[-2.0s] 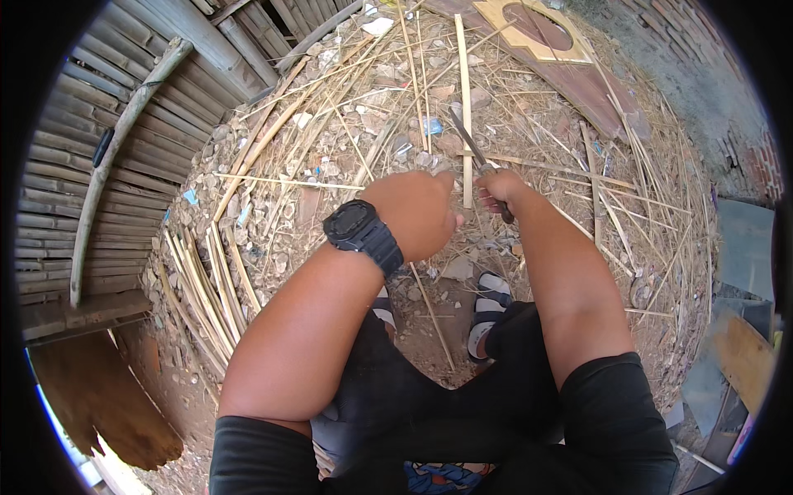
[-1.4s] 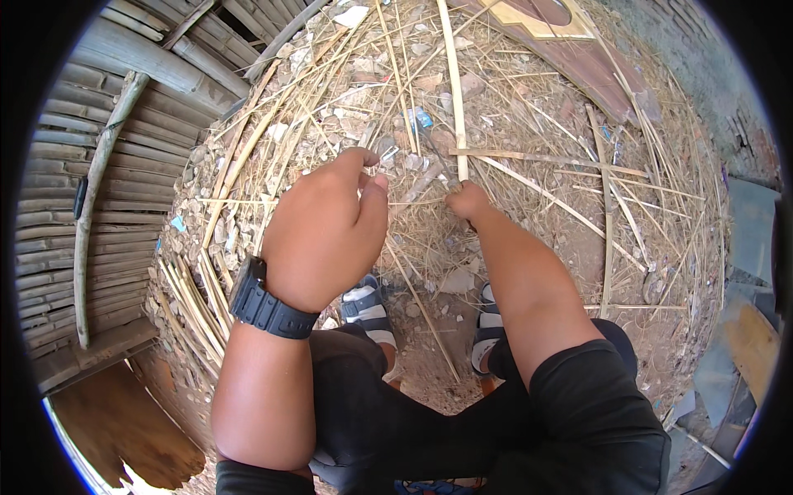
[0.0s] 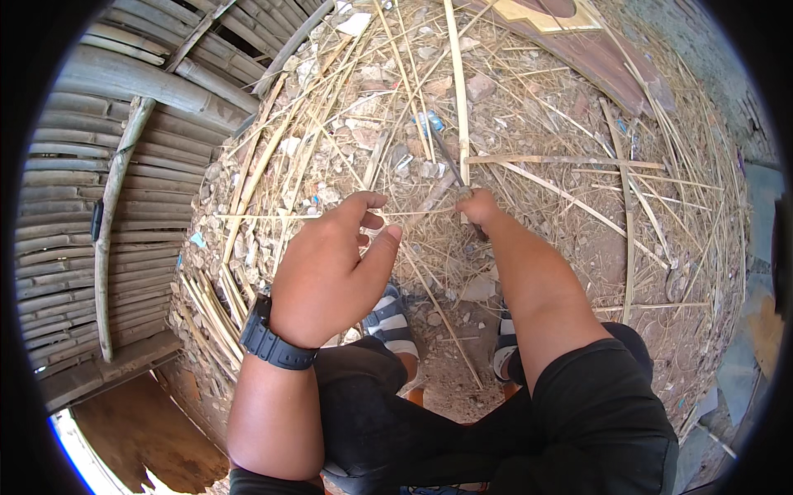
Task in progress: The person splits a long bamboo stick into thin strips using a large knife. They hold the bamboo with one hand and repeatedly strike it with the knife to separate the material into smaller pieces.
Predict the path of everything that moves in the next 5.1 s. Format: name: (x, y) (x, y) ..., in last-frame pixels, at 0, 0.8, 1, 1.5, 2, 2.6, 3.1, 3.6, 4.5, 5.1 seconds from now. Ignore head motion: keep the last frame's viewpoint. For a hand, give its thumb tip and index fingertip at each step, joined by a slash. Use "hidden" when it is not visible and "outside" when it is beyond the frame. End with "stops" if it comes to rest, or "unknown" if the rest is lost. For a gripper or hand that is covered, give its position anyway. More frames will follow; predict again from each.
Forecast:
large knife with wooden handle: (455, 173) (553, 121) (599, 130) (734, 265) (687, 161) (622, 167) (582, 164) (582, 164) (480, 152) (434, 225)
long flat bamboo strip: (460, 80) (529, 131) (537, 152) (501, 143) (294, 94) (291, 222) (279, 233) (294, 218) (237, 229) (223, 226)
left hand: (390, 232)/(378, 205) (414, 203)/(398, 170) (493, 248)/(473, 154) (523, 211)/(526, 161) unknown
right hand: (457, 207)/(464, 201) (564, 195)/(555, 174) (590, 232)/(576, 205) (698, 343)/(636, 321) (677, 193)/(656, 189) (605, 195)/(618, 210) (572, 198)/(595, 208) (569, 198)/(593, 209) (473, 196)/(497, 185) (426, 257)/(446, 239)

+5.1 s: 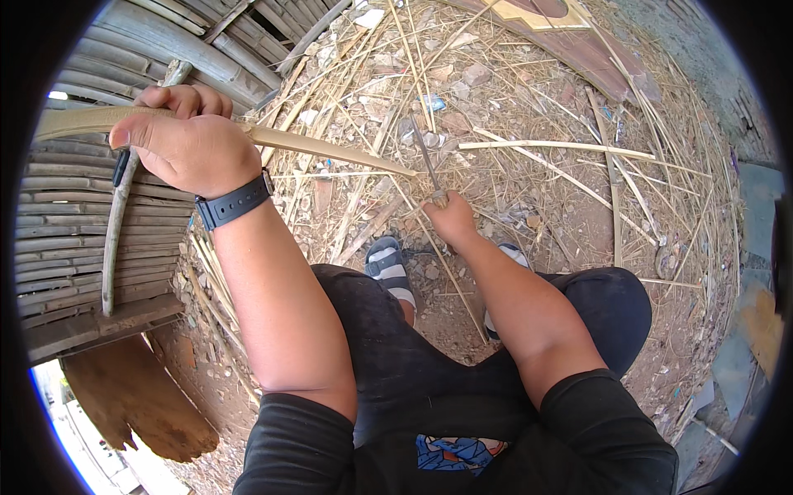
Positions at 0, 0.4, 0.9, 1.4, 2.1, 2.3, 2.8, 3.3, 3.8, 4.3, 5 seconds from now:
large knife with wooden handle: (434, 179) (449, 187) (449, 206) (450, 181) (447, 201) (449, 210) (452, 178) (453, 192) (449, 218) stops
long flat bamboo strip: (266, 137) (303, 121) (316, 118) (309, 120) (306, 124) (297, 127) (297, 129) (296, 131) (293, 135) stops
left hand: (98, 149)/(171, 84) (132, 119)/(207, 63) (162, 91)/(228, 59) (161, 95)/(223, 66) (159, 103)/(222, 89) (161, 102)/(218, 83) (156, 112)/(212, 94) (156, 107)/(214, 94) (151, 122)/(210, 105) (147, 127)/(205, 105) (155, 122)/(208, 106)
right hand: (426, 205)/(445, 195) (445, 214)/(461, 208) (454, 241)/(467, 232) (444, 219)/(456, 210) (453, 243)/(464, 234) (452, 251)/(463, 243) (447, 215)/(464, 202) (446, 224)/(460, 218) (452, 255)/(460, 248) (454, 249)/(466, 241) (454, 256)/(464, 249)

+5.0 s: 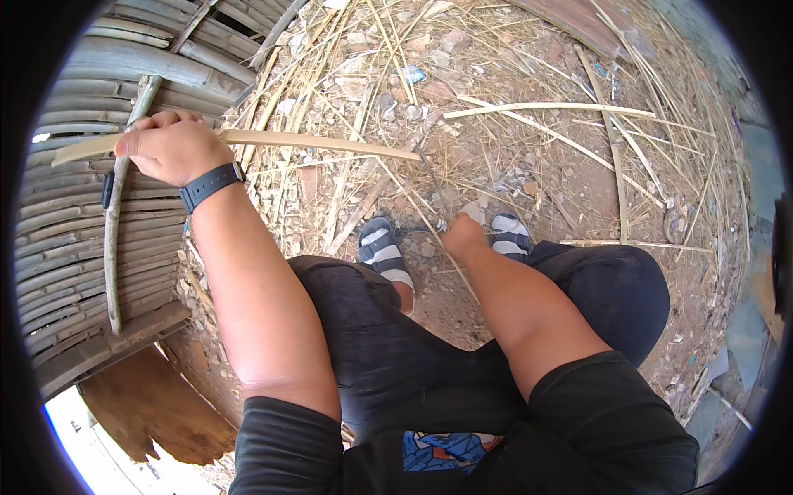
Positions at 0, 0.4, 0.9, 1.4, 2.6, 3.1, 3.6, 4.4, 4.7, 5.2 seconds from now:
large knife with wooden handle: (439, 192) (440, 165) (435, 187) (441, 174) (440, 190) (452, 177) (443, 166) (443, 188) (442, 148) (441, 189)
long flat bamboo strip: (243, 136) (243, 133) (238, 136) (241, 132) (238, 135) (244, 125) (250, 116) (251, 122) (248, 127) (248, 128)
left hand: (108, 151)/(159, 121) (106, 153)/(157, 121) (104, 166)/(155, 129) (105, 160)/(156, 124) (109, 157)/(150, 109) (118, 158)/(157, 112) (109, 135)/(164, 96) (109, 135)/(161, 97) (108, 141)/(160, 102) (110, 140)/(157, 105)
right hand: (447, 230)/(458, 221) (439, 204)/(450, 193) (443, 226)/(453, 216) (441, 209)/(453, 203) (450, 229)/(459, 215) (445, 210)/(454, 208) (433, 194)/(436, 193) (442, 221)/(450, 222) (439, 193)/(452, 184) (433, 226)/(437, 228)

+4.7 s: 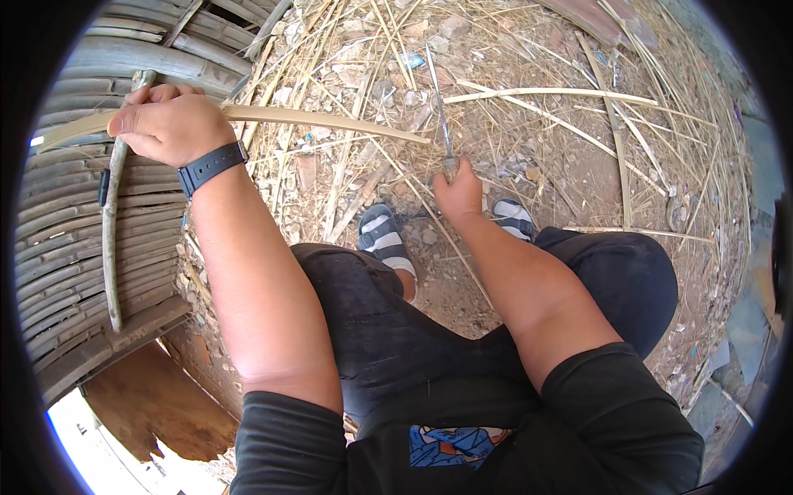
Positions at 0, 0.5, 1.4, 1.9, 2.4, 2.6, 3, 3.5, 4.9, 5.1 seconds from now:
large knife with wooden handle: (445, 134) (444, 176) (444, 177) (443, 179) (438, 149) (436, 162) (443, 160) (434, 153) (444, 176) (447, 168)
left hand: (101, 132)/(154, 91) (103, 132)/(151, 94) (105, 136)/(151, 98) (105, 142)/(149, 105) stops
right hand: (442, 180)/(456, 171) (437, 213)/(441, 216) (443, 216)/(443, 219) (451, 211)/(463, 201) (446, 193)/(457, 179) (449, 205)/(460, 191) (439, 195)/(450, 189) (443, 198)/(457, 190) (442, 203)/(453, 205) (443, 194)/(459, 191)

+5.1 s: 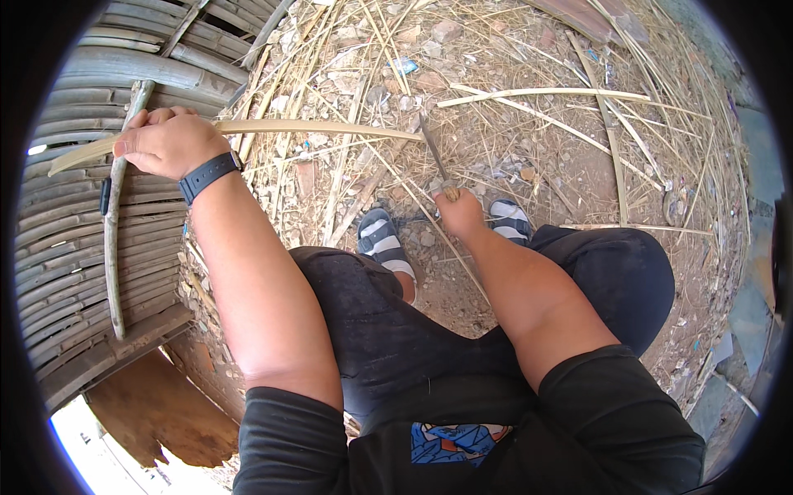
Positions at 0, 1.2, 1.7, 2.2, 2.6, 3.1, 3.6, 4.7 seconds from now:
large knife with wooden handle: (442, 171) (440, 181) (434, 150) (445, 169) (445, 182) (428, 148) (386, 157) (499, 79)
left hand: (111, 153)/(148, 114) (113, 151)/(148, 120) (115, 153)/(146, 124) (114, 154)/(148, 120) (113, 154)/(148, 120) (112, 154)/(148, 119) (111, 147)/(151, 111) (82, 164)/(127, 111)
right hand: (438, 197)/(455, 194) (456, 219)/(464, 209) (444, 201)/(457, 189) (448, 208)/(459, 201) (452, 223)/(462, 214) (433, 196)/(443, 185) (401, 201)/(412, 184) (452, 90)/(461, 95)

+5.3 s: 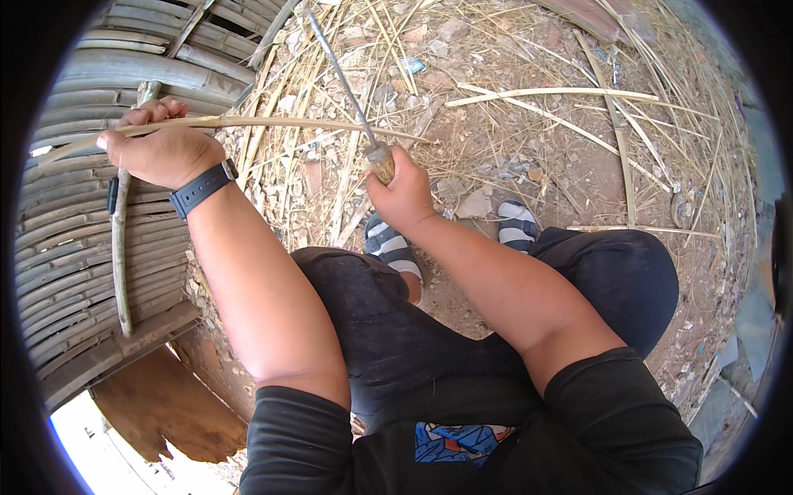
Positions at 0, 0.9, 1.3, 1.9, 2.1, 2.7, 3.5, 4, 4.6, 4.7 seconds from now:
large knife with wooden handle: (365, 126) (357, 158) (392, 153) (416, 164) (340, 163) (359, 165) outside (443, 8) (418, 5) outside
long flat bamboo strip: (227, 121) (229, 133) (235, 127) (237, 118) (236, 126) (234, 133) (118, 191) (229, 124) (353, 63) (388, 27)
left hand: (90, 157)/(138, 116) (115, 123)/(141, 130) (114, 113)/(145, 120) (109, 106)/(149, 110) (106, 119)/(145, 118) (109, 132)/(144, 120) unknown
right hand: (371, 173)/(381, 158) (376, 207)/(383, 189) (403, 198)/(411, 182) (418, 209)/(430, 198) (372, 208)/(377, 186) (389, 210)/(398, 193) (435, 38)/(452, 34) (423, 106)/(430, 78) (402, 114)/(416, 84) (415, 91)/(438, 69)

